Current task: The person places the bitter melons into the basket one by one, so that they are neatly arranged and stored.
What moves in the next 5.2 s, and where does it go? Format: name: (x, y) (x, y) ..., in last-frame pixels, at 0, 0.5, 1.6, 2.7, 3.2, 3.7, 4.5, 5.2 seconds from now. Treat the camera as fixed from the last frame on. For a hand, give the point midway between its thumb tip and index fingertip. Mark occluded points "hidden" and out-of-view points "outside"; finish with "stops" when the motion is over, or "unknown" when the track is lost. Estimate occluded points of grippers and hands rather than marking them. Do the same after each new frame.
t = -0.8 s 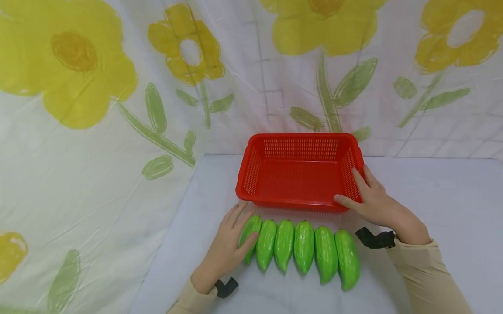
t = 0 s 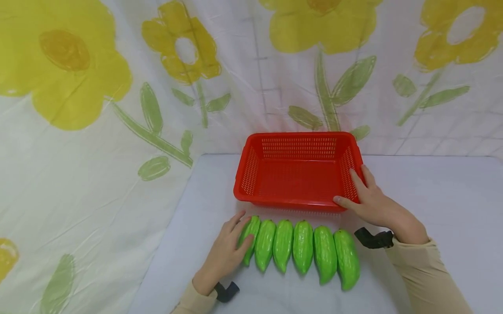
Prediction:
green bitter melon: (249, 239) (249, 238) (235, 228) (244, 187) (256, 171) (265, 162) (269, 157) hidden
left hand: (249, 226) (250, 227) (232, 216) (241, 177) (252, 158) (260, 148) (267, 148) (267, 164)

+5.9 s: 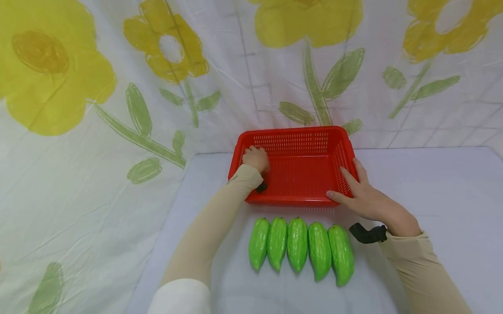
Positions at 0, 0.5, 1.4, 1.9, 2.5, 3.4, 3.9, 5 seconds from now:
left hand: (260, 161) (260, 160) (265, 150) (263, 150) (257, 165) (247, 205) (255, 223) (261, 230)

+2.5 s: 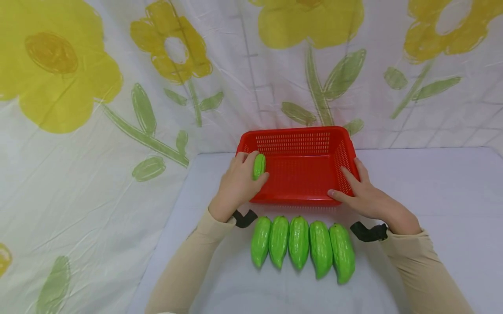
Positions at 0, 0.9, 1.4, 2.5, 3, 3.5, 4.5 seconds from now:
left hand: (259, 164) (249, 204) (257, 221) (263, 228) (265, 228) (263, 228) (259, 221)

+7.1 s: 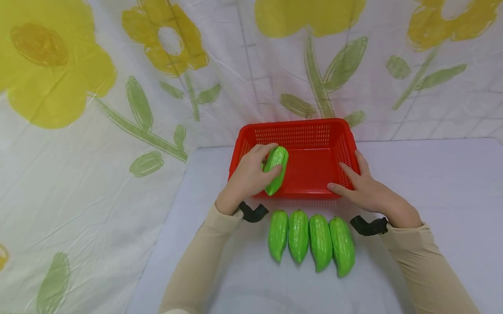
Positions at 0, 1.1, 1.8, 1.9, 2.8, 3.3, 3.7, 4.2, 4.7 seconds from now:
green bitter melon: (275, 169) (275, 156) (274, 152) (274, 151) (275, 154) (273, 160) (272, 165) stops
left hand: (277, 156) (276, 143) (275, 139) (276, 138) (279, 142) (278, 149) (275, 156) stops

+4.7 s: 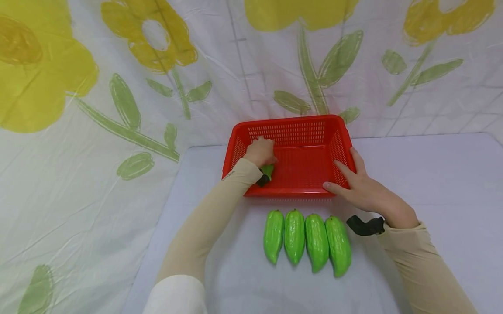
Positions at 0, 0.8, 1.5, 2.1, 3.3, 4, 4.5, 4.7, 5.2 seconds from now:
left hand: (272, 154) (280, 148) (283, 141) (285, 143) (284, 169) (275, 197) (271, 212) (269, 215) (266, 219)

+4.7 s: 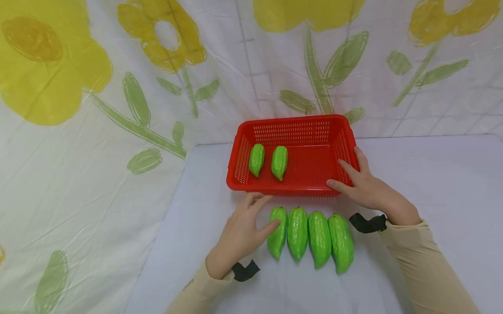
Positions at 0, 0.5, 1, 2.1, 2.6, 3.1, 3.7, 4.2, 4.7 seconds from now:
green bitter melon: (277, 232) (277, 232) (277, 232) (278, 232) (278, 232) (276, 230) (275, 228) (273, 209) (275, 196)
left hand: (273, 210) (270, 215) (271, 217) (279, 222) (278, 221) (276, 218) (277, 216) (275, 199) (277, 184)

